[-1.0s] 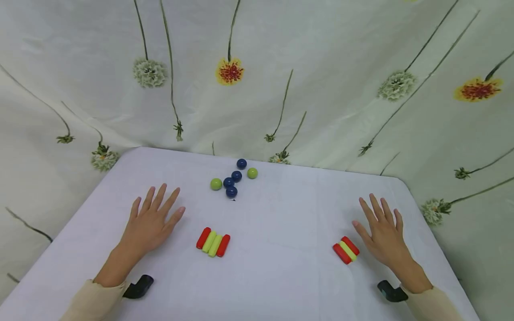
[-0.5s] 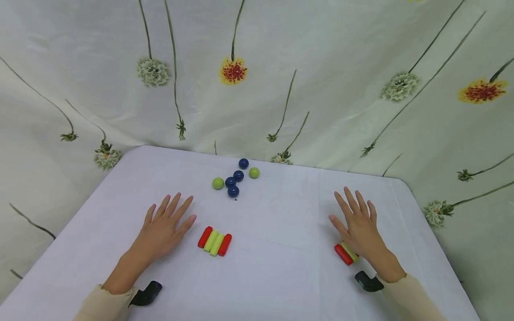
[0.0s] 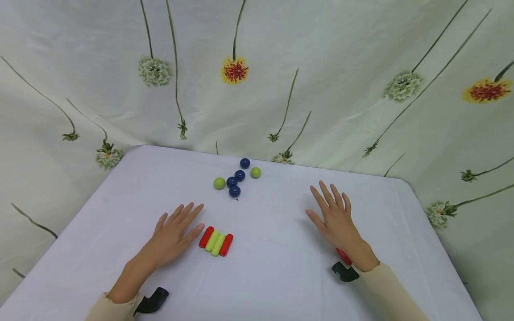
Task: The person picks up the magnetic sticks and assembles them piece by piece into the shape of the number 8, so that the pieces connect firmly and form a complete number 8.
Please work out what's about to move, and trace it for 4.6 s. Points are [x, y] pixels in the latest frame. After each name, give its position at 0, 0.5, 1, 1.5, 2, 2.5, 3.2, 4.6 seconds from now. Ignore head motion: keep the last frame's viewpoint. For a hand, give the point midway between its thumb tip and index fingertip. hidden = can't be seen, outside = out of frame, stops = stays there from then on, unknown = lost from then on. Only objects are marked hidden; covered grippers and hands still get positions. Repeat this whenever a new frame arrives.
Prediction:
red magnetic stick: [206, 237] [206, 237] [206, 237] [206, 235] [204, 234] [202, 233] [201, 232] [264, 215]
green magnetic ball: [255, 172] [255, 172] [255, 172] [255, 172] [254, 173] [258, 179] [273, 196] [291, 219]
left hand: [194, 218] [197, 224] [197, 231] [196, 234] [195, 233] [194, 233] [192, 234] [252, 217]
right hand: [298, 199] [273, 188] [255, 181] [247, 173] [245, 174] [247, 179] [261, 196] [277, 219]

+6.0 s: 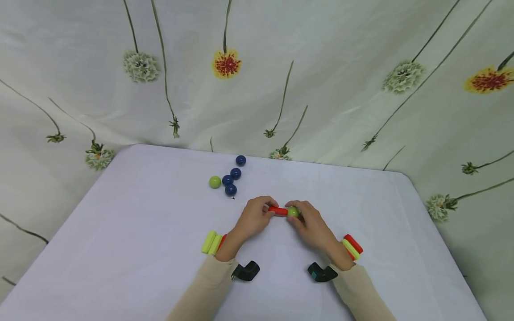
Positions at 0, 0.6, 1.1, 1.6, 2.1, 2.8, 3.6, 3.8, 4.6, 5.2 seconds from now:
green magnetic ball: [214, 182] [214, 182] [214, 182] [214, 182] [215, 182] [214, 182] [211, 190] [222, 189] [260, 207] [262, 210]
left hand: [266, 210] [261, 205] [237, 190] [210, 180] [203, 181] [206, 181] [206, 188] [216, 190] [253, 207] [255, 209]

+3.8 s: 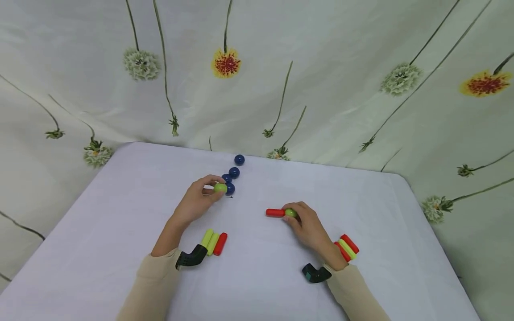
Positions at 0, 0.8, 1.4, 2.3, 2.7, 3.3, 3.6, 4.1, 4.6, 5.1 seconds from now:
green magnetic ball: [220, 188] [258, 206] [260, 209] stops
red magnetic stick: [220, 244] [220, 244] [220, 244] [220, 244] [220, 244] [220, 244] [220, 244] [220, 244] [222, 244] [231, 235]
left hand: [215, 188] [251, 206] [252, 209] [254, 209] [247, 206] [229, 222] [222, 231] [218, 245] [214, 246] [224, 237]

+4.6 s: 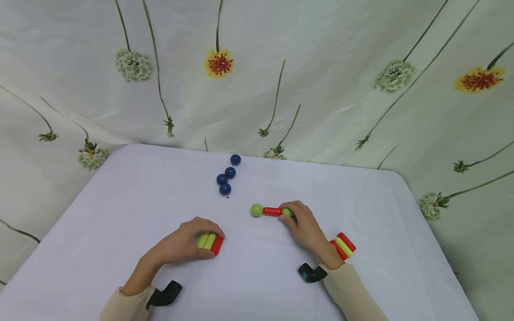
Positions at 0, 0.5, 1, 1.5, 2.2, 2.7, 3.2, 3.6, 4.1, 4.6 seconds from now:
red magnetic stick: [217, 244] [227, 235] [241, 230] [251, 227] [255, 224] [255, 224] [255, 222] [254, 222] stops
left hand: [210, 246] [220, 237] [233, 232] [243, 229] [248, 225] stops
right hand: [269, 213] [269, 213] [269, 213] [269, 213] [269, 212] [269, 212] [270, 209] [271, 208] [271, 208] [265, 196]

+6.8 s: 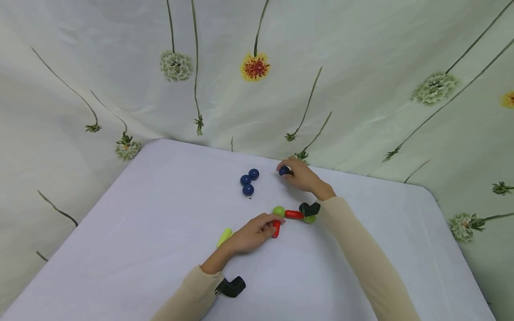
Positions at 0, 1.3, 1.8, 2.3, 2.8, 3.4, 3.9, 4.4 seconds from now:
blue magnetic ball: [284, 171] [286, 237] [282, 241] [280, 241] [276, 241] stops
left hand: [269, 226] [267, 223] [267, 222] [268, 222] [268, 226] [271, 237] stops
right hand: [270, 173] [272, 240] [267, 244] [265, 244] [268, 241] [299, 246] [332, 252] [344, 257]

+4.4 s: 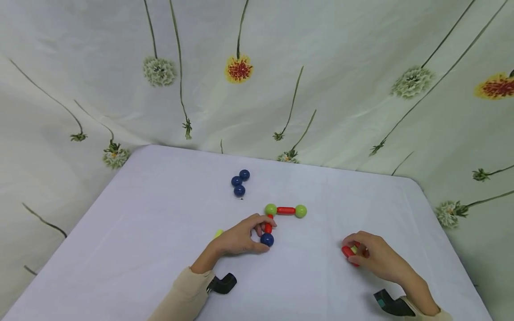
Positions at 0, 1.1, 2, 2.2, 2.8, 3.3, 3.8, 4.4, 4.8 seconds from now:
red magnetic stick: [350, 256] [339, 258] [305, 240] [296, 240] [288, 238] stops
right hand: [335, 252] [320, 257] [286, 240] [278, 240] [270, 238] [269, 238] [268, 239] [269, 239] [272, 240]

